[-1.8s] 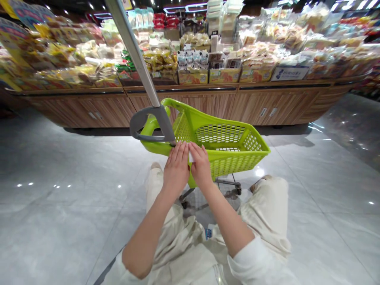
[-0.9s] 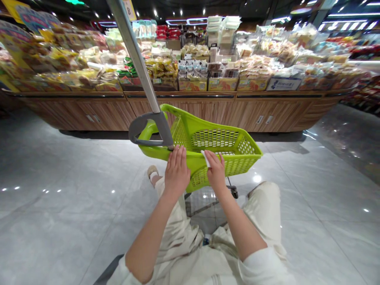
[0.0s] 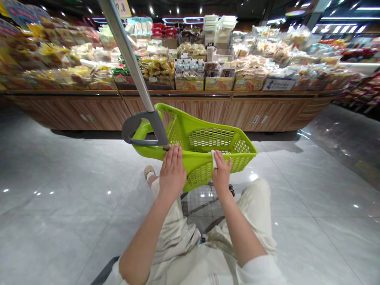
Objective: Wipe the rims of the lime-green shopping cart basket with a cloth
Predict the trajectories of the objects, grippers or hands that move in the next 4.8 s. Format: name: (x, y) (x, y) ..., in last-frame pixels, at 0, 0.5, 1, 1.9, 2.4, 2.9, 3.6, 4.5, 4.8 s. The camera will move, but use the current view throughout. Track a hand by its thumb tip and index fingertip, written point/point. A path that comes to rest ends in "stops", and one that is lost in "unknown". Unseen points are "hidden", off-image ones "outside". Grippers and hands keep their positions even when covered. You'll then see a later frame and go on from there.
white cloth: (214, 159) (194, 155) (195, 159) (190, 157) (212, 162) (203, 161) (205, 161) (213, 162) (189, 157)
lime-green shopping cart: (192, 146) (193, 146) (200, 149) (202, 147) stops
right hand: (216, 169)/(210, 150) (199, 163)/(189, 149) (199, 166)/(190, 151) (195, 164)/(186, 149) (214, 172)/(207, 153) (211, 172)/(201, 153) (213, 172)/(204, 153) (216, 172)/(209, 153) (197, 169)/(187, 148)

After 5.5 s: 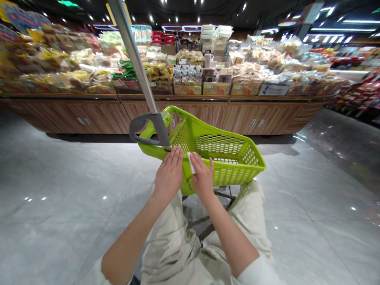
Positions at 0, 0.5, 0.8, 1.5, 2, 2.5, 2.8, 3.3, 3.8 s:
white cloth: (191, 162) (186, 160) (214, 166) (209, 165) (208, 165) (196, 162) (202, 164) (210, 166) (211, 166)
right hand: (199, 174)/(189, 154) (193, 172)/(184, 152) (216, 176)/(210, 157) (212, 175)/(206, 156) (212, 176)/(204, 156) (205, 174)/(195, 154) (207, 172)/(200, 155) (213, 175)/(207, 156) (214, 177)/(208, 156)

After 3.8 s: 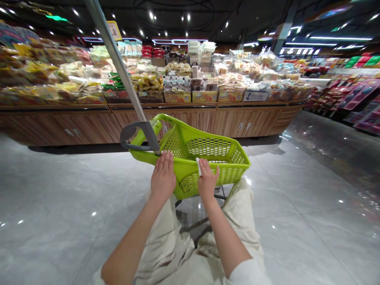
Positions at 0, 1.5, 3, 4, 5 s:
white cloth: (199, 167) (175, 165) (200, 167) (183, 166) (174, 166)
right hand: (203, 177)/(196, 158) (181, 172)/(173, 155) (203, 177)/(197, 159) (191, 177)/(181, 159) (185, 175)/(177, 158)

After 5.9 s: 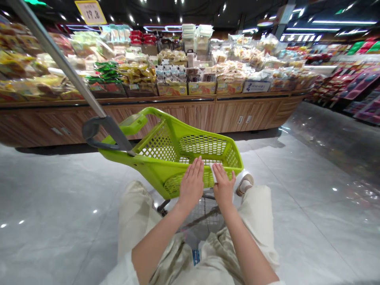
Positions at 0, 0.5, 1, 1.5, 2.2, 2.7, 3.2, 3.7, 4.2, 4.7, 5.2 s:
white cloth: (214, 173) (203, 172) (230, 172) (233, 171) (230, 171) (209, 173) (203, 171) (230, 172) (233, 173) (211, 171) (203, 171)
right hand: (220, 183)/(212, 164) (214, 182)/(206, 163) (232, 183)/(227, 164) (239, 183)/(231, 164) (235, 183)/(228, 164) (217, 185)/(207, 165) (211, 182)/(204, 163) (230, 183)/(227, 164) (236, 184)/(231, 166) (219, 182)/(208, 164) (212, 180)/(202, 163)

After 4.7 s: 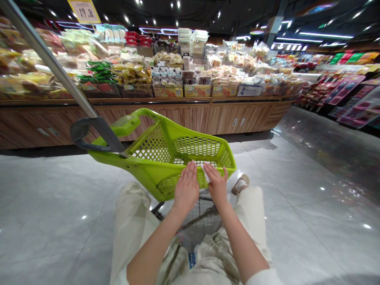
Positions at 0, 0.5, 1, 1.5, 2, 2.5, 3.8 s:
white cloth: (207, 173) (199, 173) (217, 172) (233, 173) (221, 172) (201, 171) (202, 173)
right hand: (214, 183)/(204, 165) (208, 181)/(198, 164) (221, 181)/(215, 165) (234, 182)/(230, 166) (226, 183)/(219, 166) (207, 181)/(197, 164) (209, 183)/(199, 166)

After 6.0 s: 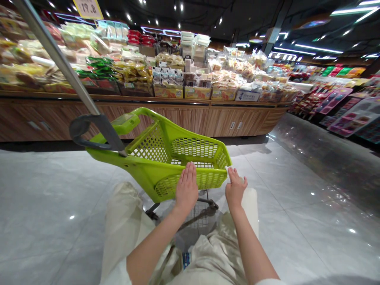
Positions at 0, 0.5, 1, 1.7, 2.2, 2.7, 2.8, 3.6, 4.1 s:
white cloth: (229, 174) (215, 173) (198, 173) (212, 172) (230, 174) (205, 174) (217, 173) (231, 174) (202, 175)
right hand: (231, 184)/(226, 168) (221, 184)/(213, 167) (203, 182)/(195, 165) (215, 182)/(210, 165) (233, 185)/(227, 168) (211, 184)/(202, 167) (223, 185)/(216, 167) (232, 185)/(228, 168) (208, 185)/(199, 167)

